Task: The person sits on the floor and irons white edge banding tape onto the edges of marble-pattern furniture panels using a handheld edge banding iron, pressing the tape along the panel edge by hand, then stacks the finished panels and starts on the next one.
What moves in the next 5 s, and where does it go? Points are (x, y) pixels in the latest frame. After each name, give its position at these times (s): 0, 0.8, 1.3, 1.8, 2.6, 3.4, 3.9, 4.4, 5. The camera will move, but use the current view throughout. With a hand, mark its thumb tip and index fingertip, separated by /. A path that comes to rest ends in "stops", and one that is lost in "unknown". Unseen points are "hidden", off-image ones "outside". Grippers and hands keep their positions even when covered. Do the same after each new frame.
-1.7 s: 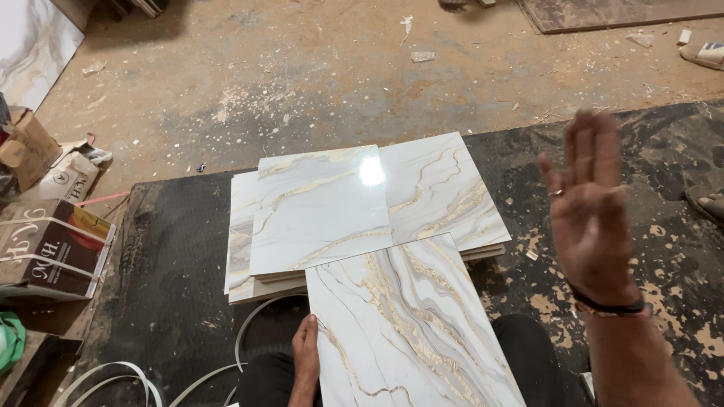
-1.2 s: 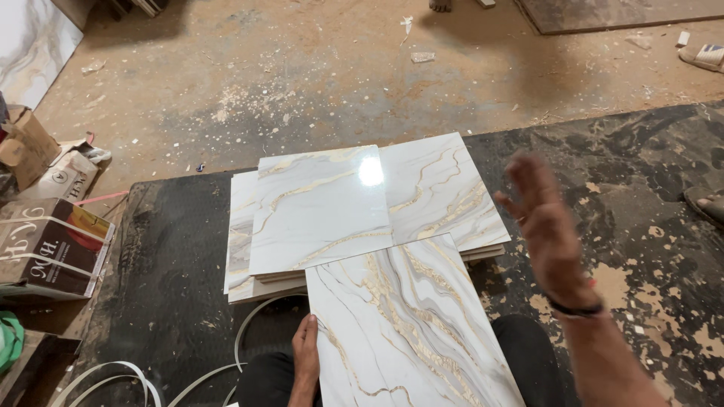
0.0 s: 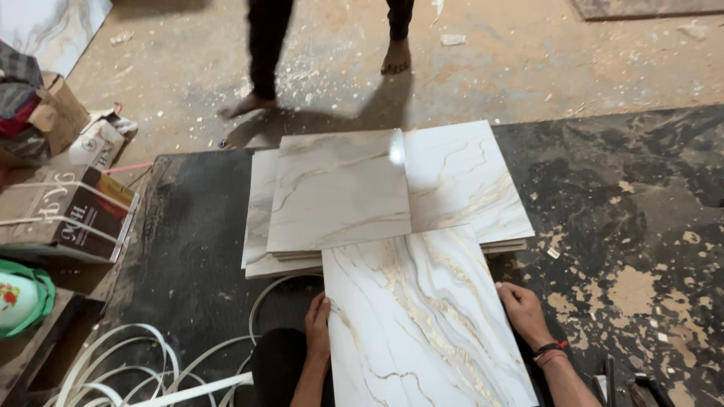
dark slotted metal blade: hidden hidden hidden hidden (361, 95) (431, 220) (440, 204) (555, 299) (548, 386)
left hand: (328, 290)/(336, 283) (330, 290)/(331, 277) (321, 286)/(313, 273) (225, 167)/(251, 154) (390, 149)/(358, 130) (404, 261)/(390, 231) (394, 195)/(373, 175) (384, 196)/(365, 175) (412, 232)/(406, 218)
right hand: (494, 281)/(490, 284) (495, 283)/(493, 285) (494, 285)/(493, 286) (491, 284)/(491, 272) (507, 286)/(504, 270) (445, 228)/(442, 199) (446, 205)/(435, 194) (581, 263)/(556, 260) (557, 353)/(540, 341)

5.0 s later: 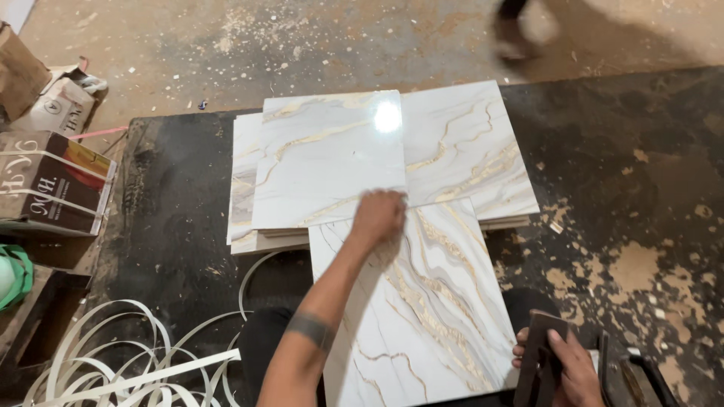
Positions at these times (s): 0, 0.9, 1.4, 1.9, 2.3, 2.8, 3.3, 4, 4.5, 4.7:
white marble-pattern panel with broad gold and grey veins: (414, 305) (447, 333) (430, 343) (422, 343) (413, 337) (412, 336) (410, 335) (421, 333) (423, 338) (423, 340)
dark slotted metal blade: (541, 362) (566, 397) outside outside outside outside outside outside (521, 259) (524, 245)
left hand: (408, 206)/(403, 190) (493, 240)/(471, 224) (448, 250)/(427, 237) (443, 249)/(424, 236) (435, 246)/(414, 236) (433, 247)/(411, 238) (434, 248)/(411, 240) (447, 246)/(422, 243) (455, 253)/(432, 246) (458, 255)/(434, 250)
right hand: (553, 331)/(536, 317) (559, 374)/(555, 363) (555, 403)/(574, 381) outside outside outside outside (539, 373)/(537, 363) (519, 240)/(516, 228) (516, 222)/(513, 213)

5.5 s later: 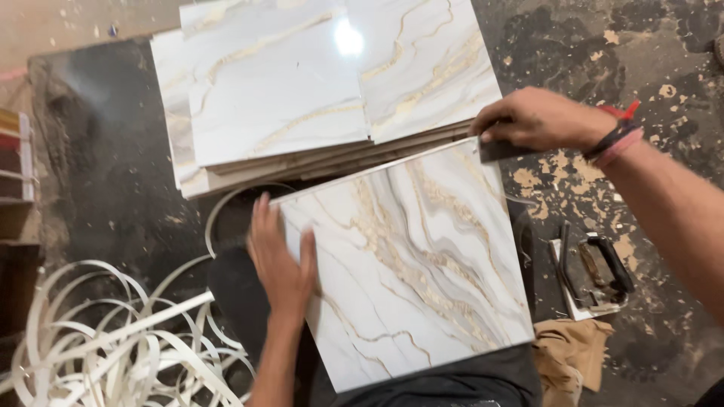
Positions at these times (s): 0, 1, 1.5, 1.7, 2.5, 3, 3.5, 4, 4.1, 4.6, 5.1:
white marble-pattern panel with broad gold and grey veins: (407, 260) (367, 269) (375, 263) (379, 264) (410, 269) (418, 281) (455, 278) (424, 284) (422, 292) (475, 207) (694, 194)
dark slotted metal blade: (507, 148) (521, 366) (496, 196) (525, 158) (542, 109) (580, 120) (296, 124) (551, 288) (566, 379) (552, 367) (663, 273)
left hand: (310, 227)/(275, 201) (398, 181)/(369, 176) (412, 183)/(378, 182) (414, 182)/(380, 178) (296, 222)/(262, 189) (334, 257)/(309, 226) (370, 262)/(339, 223) (350, 299)/(336, 275) (351, 316)/(335, 287) (387, 182)/(421, 183) (348, 244)/(363, 240)
right hand: (487, 136)/(474, 130) (515, 340)/(518, 330) (488, 169)/(487, 160) (481, 138)/(479, 127) (467, 155)/(467, 159) (507, 157)/(497, 154) (225, 200)/(235, 200) (542, 282)/(536, 273) (543, 319)/(538, 313) (607, 320)/(585, 305) outside

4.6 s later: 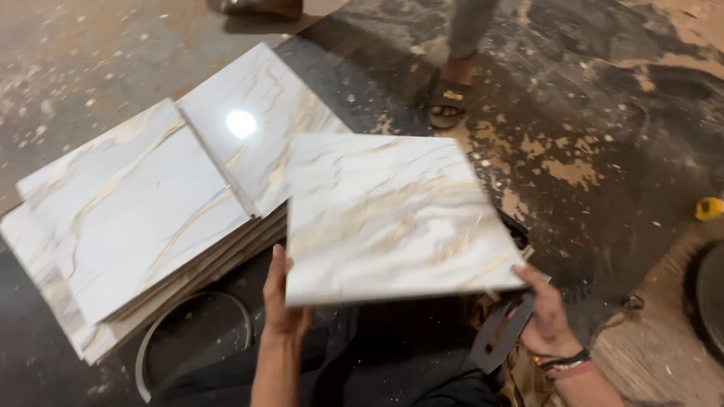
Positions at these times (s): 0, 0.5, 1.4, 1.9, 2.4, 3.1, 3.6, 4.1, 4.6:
white marble-pattern panel with broad gold and grey veins: (396, 220) (552, 122) (509, 130) stops
white marble-pattern panel with thin gold veins: (134, 209) (134, 209) (134, 209) (134, 209) (134, 209) (171, 208) (164, 236) (268, 255) (291, 256)
dark slotted metal blade: (503, 330) (545, 205) (566, 200) (465, 211) hidden hidden hidden hidden hidden
white edge banding tape: (181, 303) (181, 303) (181, 303) (181, 303) (196, 300) (244, 343) (211, 353) (249, 307) (297, 246)
left hand: (279, 251)/(316, 233) (291, 316)/(306, 303) (304, 319)/(310, 311) (255, 306)/(257, 294) (239, 285)/(240, 277) (252, 396)/(229, 379) outside unknown
right hand: (518, 267)/(501, 263) (566, 160)/(569, 156) (550, 146)/(544, 145) (415, 210)/(423, 202) (264, 234)/(225, 196) (275, 247)/(243, 229) (287, 228)/(251, 215) (371, 189)/(349, 173) (356, 198)/(341, 184)

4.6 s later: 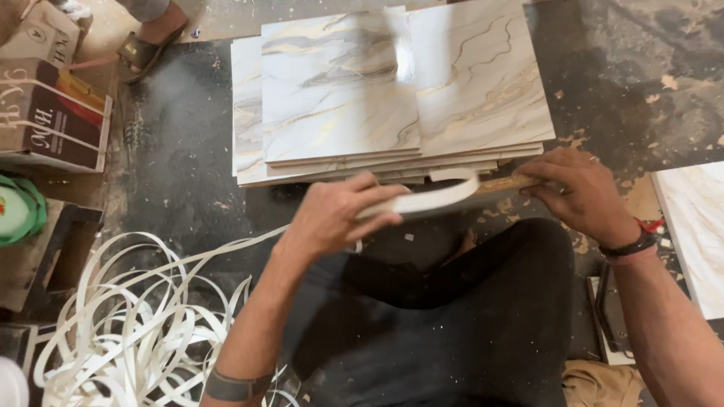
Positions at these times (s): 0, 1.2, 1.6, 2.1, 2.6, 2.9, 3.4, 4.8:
white marble-pattern panel with thin gold veins: (452, 203) (427, 193) (433, 205) (436, 184) (439, 174) (447, 174) (453, 163) (423, 175)
white edge banding tape: (424, 199) (424, 167) (421, 192) (428, 170) (418, 161) (422, 167) (418, 155) (411, 151)
metal iron with black handle: (614, 314) (614, 314) (614, 314) (614, 314) (614, 314) (614, 314) (630, 311) (477, 128)
left hand: (390, 221)/(395, 192) (376, 198)/(361, 182) (364, 220)/(351, 201) (361, 182)/(347, 175) (458, 174)/(465, 153) (491, 164)/(494, 158) (485, 155)/(487, 149) (390, 160)/(389, 154)
right hand: (527, 191)/(523, 169) (490, 160)/(468, 136) (511, 178)/(496, 163) (523, 171)/(517, 150) (520, 160)/(513, 140) (564, 159)/(579, 126) (627, 289)/(637, 294) (461, 84)/(474, 86)

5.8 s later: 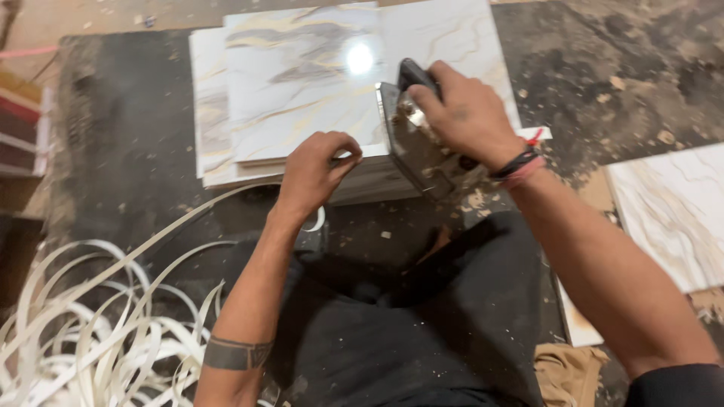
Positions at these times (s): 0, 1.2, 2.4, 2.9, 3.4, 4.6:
white marble-pattern panel with thin gold veins: (390, 173) (383, 176) (432, 169) (428, 166) (432, 165) (388, 172)
white edge banding tape: (376, 149) (371, 153) (465, 132) (465, 134) (471, 136) (395, 152)
metal iron with black handle: (430, 133) (440, 129) (324, 136) (329, 138) (343, 143) (590, 303)
left hand: (357, 159)/(352, 152) (324, 165)/(320, 156) (321, 142)/(318, 151) (316, 156)/(317, 147) (314, 160)/(308, 146) (278, 172)/(277, 162)
right hand: (419, 90)/(433, 86) (434, 92)/(451, 87) (328, 86)/(351, 83) (324, 91)/(347, 86) (339, 96)/(362, 89) (572, 269)/(588, 266)

